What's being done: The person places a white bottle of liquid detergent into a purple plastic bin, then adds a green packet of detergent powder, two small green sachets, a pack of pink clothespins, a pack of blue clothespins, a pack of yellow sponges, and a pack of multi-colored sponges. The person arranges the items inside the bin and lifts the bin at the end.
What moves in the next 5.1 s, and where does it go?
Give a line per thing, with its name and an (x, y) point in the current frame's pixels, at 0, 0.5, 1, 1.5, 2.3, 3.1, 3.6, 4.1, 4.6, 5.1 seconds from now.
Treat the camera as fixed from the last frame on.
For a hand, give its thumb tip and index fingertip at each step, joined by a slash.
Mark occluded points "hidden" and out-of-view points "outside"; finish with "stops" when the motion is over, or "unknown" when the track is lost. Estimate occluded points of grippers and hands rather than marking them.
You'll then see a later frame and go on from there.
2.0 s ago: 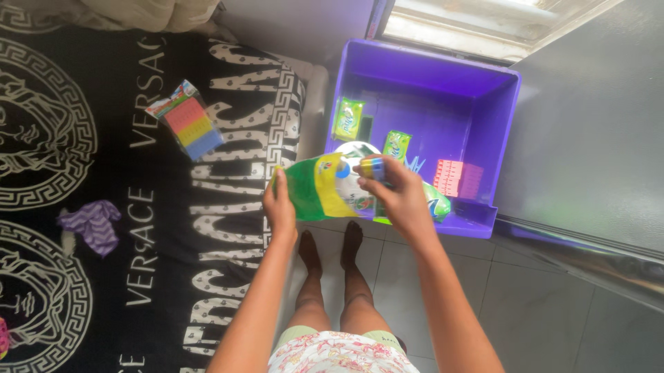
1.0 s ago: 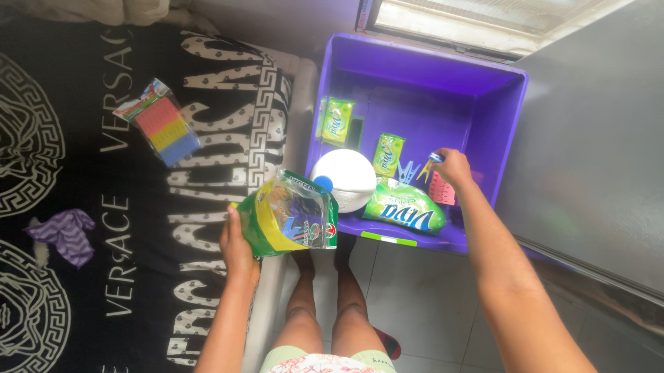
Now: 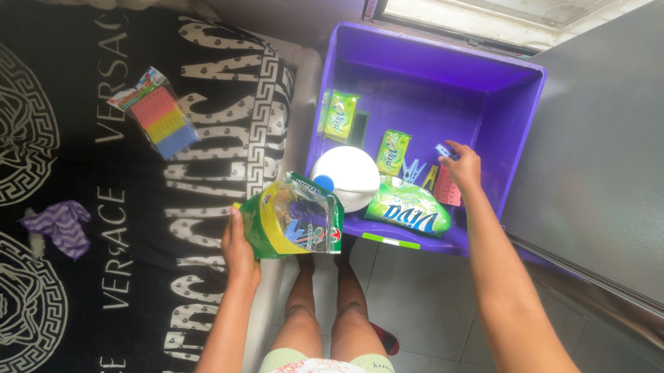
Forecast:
green and yellow plastic pouch: (290, 218) (291, 219) (290, 217) (298, 218) (382, 213) (374, 212) (307, 225) (311, 290) (299, 300) (281, 304)
blue clothespin: (446, 152) (430, 169) (426, 172) (426, 183) stops
bunch of yellow and blue clothespins: hidden hidden hidden hidden hidden hidden (438, 191) (413, 187) (418, 191) (461, 159)
yellow clothespin: hidden hidden hidden hidden hidden hidden (419, 178) (388, 191) (360, 187) (333, 197)
left hand: (232, 212)/(248, 208) (234, 213)/(249, 208) (232, 210)/(248, 207) (242, 208)/(257, 203) (317, 190)/(329, 171) (316, 184)/(319, 170) (284, 193)/(286, 182) (374, 206)/(387, 198) (355, 205)/(364, 196) (329, 215)/(337, 207)
right hand: (441, 159)/(447, 143) (439, 173)/(426, 166) (431, 175)/(428, 167) (442, 152)/(448, 146) (356, 247)/(344, 207) (366, 205)/(364, 193) (433, 179)/(439, 149) (394, 192)/(399, 168) (426, 178)/(421, 174) (449, 158)/(465, 150)

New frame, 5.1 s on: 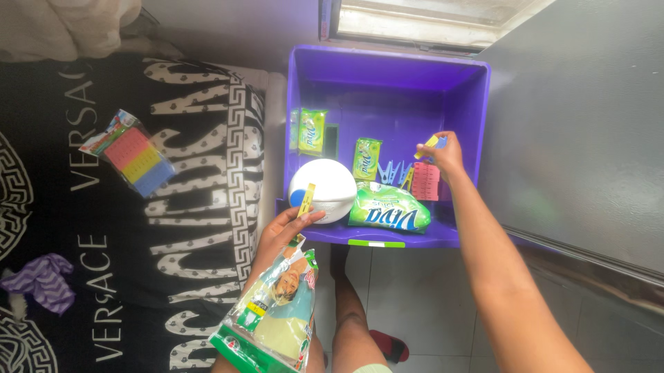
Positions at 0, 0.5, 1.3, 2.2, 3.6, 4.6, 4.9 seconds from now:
green and yellow plastic pouch: (272, 311) (268, 309) (277, 292) (277, 297) (293, 298) (332, 232) (326, 222)
bunch of yellow and blue clothespins: (432, 145) (431, 145) (428, 141) (428, 147) hidden (392, 208) (392, 208)
yellow clothespin: (306, 200) (303, 200) (318, 192) (320, 194) (416, 145) (379, 207) (379, 207)
left hand: (304, 217)/(313, 209) (300, 217)/(309, 209) (314, 210)/(323, 202) (315, 212)/(325, 204) (320, 214)/(329, 208) (265, 216)/(289, 209) (272, 209)/(299, 196)
right hand: (420, 146)/(434, 136) (427, 150)/(439, 140) (427, 144)/(433, 134) (425, 150)/(436, 137) (412, 153)/(421, 145) (347, 339)/(415, 271) (315, 285)/(357, 201)

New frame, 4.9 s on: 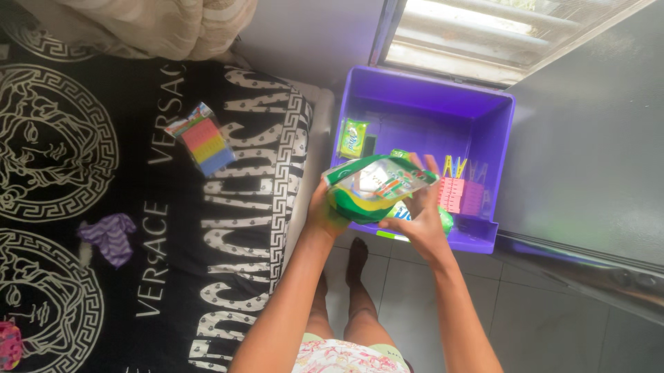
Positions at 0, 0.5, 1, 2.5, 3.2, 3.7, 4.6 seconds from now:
green and yellow plastic pouch: (376, 189) (393, 189) (385, 181) (407, 191) (407, 175) (375, 185) (369, 185)
left hand: (331, 170)/(355, 163) (327, 181)/(345, 174) (312, 175)/(328, 187) (343, 224)/(319, 173) (306, 181)/(344, 191) (318, 155)/(355, 155) (314, 148)/(332, 152)
right hand: (381, 221)/(423, 159) (385, 192)/(394, 183) (398, 191)/(398, 188) (406, 198)/(406, 187) (396, 196)/(394, 186) (382, 207)/(420, 170) (368, 217)/(376, 197)

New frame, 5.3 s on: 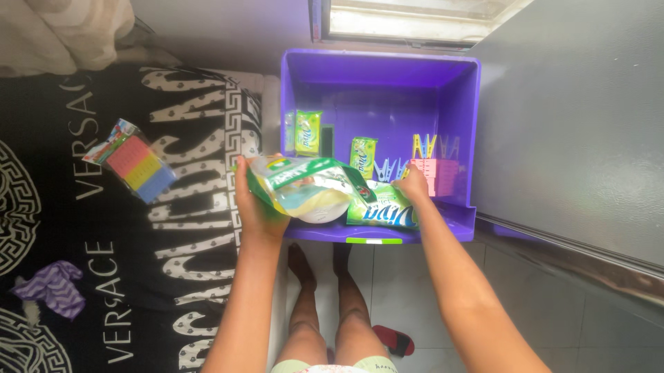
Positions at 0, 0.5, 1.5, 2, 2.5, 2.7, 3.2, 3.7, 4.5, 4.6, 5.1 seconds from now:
green and yellow plastic pouch: (309, 186) (311, 180) (315, 186) (345, 172) (355, 167) (356, 166) (321, 158) (310, 159) (338, 166) (342, 168) (342, 174)
yellow clothespin: (405, 172) hidden hidden (446, 194) hidden hidden hidden hidden hidden hidden hidden
blue clothespin: (397, 170) (397, 170) (393, 165) (464, 218) (382, 222) hidden hidden hidden hidden hidden hidden
blue clothespin: (384, 170) (384, 170) (386, 164) (447, 261) (365, 260) hidden hidden hidden hidden hidden hidden
bunch of yellow and blue clothespins: (428, 146) (428, 146) (428, 146) (428, 146) (428, 146) (428, 146) (428, 146) (412, 134) (459, 167) (437, 189) hidden
yellow clothespin: (417, 146) (417, 146) (417, 146) (417, 146) (417, 146) (417, 146) (417, 146) (400, 137) (445, 181) (416, 206) hidden
left hand: (239, 160)/(275, 155) (248, 156)/(280, 152) (250, 161)/(283, 156) (278, 166)/(303, 159) (286, 173)/(312, 160) (288, 173)/(315, 161) (255, 165)/(289, 140) (249, 150)/(284, 139) (270, 160)/(295, 151) (272, 165)/(297, 155) (278, 178)/(306, 160)
right hand: (392, 182)/(409, 164) (390, 189)/(407, 171) (385, 173)/(401, 162) (435, 221)/(493, 201) (355, 187)/(402, 175) (349, 188)/(394, 178) (437, 182)/(461, 174) (395, 145)/(407, 124) (435, 181)/(466, 176) (400, 205)/(436, 201) (337, 214)/(384, 203)

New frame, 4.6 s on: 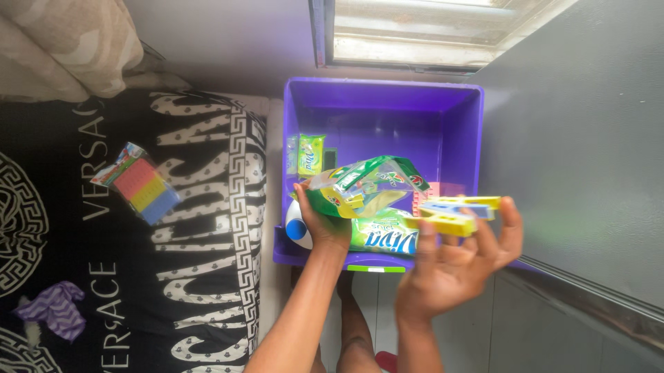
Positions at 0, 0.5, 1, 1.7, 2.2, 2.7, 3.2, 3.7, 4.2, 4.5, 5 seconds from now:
green and yellow plastic pouch: (361, 188) (361, 196) (396, 174) (381, 211) (388, 223) (381, 237) (376, 230) (379, 225) (373, 240) (377, 252) (408, 170)
left hand: (294, 187)/(318, 176) (300, 199)/(327, 181) (330, 194)/(347, 189) (369, 216)/(371, 209) (372, 221)/(370, 181) (350, 209)/(360, 203) (331, 203)/(354, 194) (359, 208)/(358, 186) (347, 225)/(351, 229) (346, 234)/(358, 240) (312, 206)/(306, 183)
right hand: (425, 222)/(461, 217) (363, 233)/(410, 220) (392, 199)/(393, 181) (391, 220)/(388, 200) (402, 221)/(394, 203) (417, 209)/(407, 205) (398, 228)/(403, 173) (403, 210)/(401, 187) (423, 239)/(386, 213) (396, 253)/(363, 232) (401, 180)/(427, 167)

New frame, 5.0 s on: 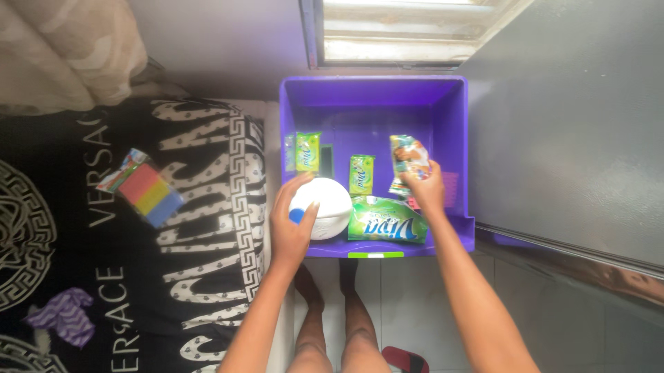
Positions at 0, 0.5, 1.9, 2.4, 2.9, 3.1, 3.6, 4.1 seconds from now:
green and yellow plastic pouch: (411, 164) (380, 141) (378, 150) stops
pack of pink, yellow and blue clothespins: (144, 190) (144, 190) (144, 190) (144, 190) (144, 190) (144, 190) (144, 190) (127, 172)
left hand: (316, 202)/(310, 178) (294, 222)/(296, 211) (287, 237)/(290, 227) (259, 260)/(261, 250) (197, 279)/(193, 268) (177, 291)/(170, 280) (154, 309)/(148, 299) (156, 314)/(152, 305)
right hand: (403, 173)/(428, 160) (370, 154)/(397, 141) (365, 170)/(409, 137) (337, 208)/(361, 174) (207, 246)/(191, 225) (163, 241)/(141, 221) (120, 204)/(125, 180) (112, 195)/(124, 189)

